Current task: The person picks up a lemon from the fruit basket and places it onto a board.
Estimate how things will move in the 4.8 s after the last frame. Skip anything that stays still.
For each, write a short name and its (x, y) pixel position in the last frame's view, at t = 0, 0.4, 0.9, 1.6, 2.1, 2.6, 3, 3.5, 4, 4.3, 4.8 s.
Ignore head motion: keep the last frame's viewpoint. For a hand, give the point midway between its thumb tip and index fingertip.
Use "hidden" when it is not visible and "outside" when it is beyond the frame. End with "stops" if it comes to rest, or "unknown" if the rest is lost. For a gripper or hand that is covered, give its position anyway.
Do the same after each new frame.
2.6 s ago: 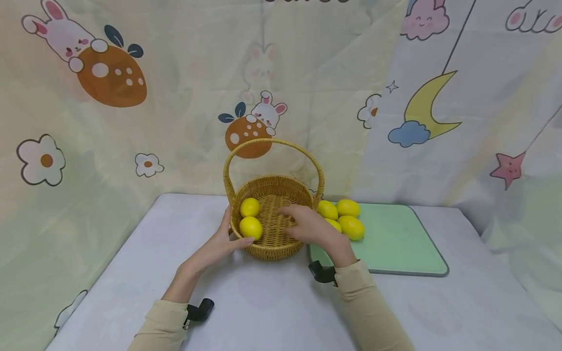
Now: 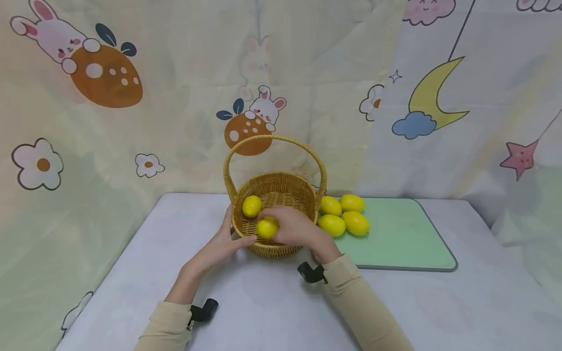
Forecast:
yellow lemon: (268, 228) (283, 223) (319, 227) (331, 251) (333, 248) stops
right hand: (267, 230) (285, 225) (321, 229) (334, 248) (338, 243) (325, 234) (302, 227) (276, 225) (263, 215) (258, 212) (251, 217)

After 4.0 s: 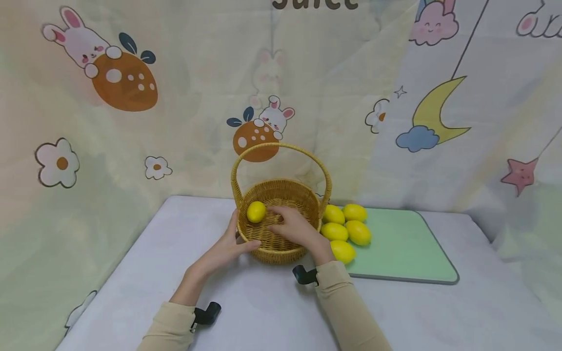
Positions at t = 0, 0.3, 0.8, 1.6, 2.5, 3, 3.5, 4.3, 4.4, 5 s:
yellow lemon: (256, 212) (256, 212) (255, 213) (262, 214) (255, 230) (257, 234) (270, 225) (307, 221) (314, 221) (346, 227)
right hand: (268, 220) (264, 216) (256, 221) (261, 220) (256, 232) (253, 237) (268, 227) (304, 224) (311, 224) (344, 229)

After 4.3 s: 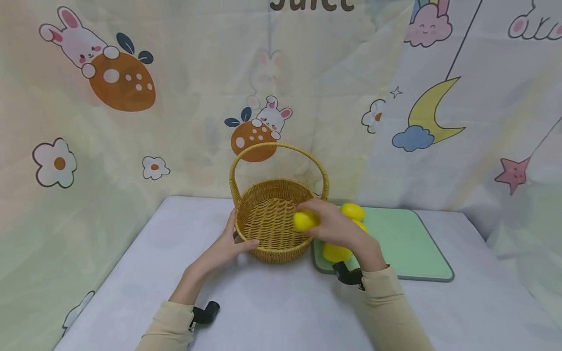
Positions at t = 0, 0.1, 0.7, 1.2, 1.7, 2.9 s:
yellow lemon: (306, 220) (312, 220) (344, 225) (373, 255) (379, 261) (362, 247)
right hand: (303, 223) (309, 223) (342, 228) (356, 238) (382, 262) (365, 247)

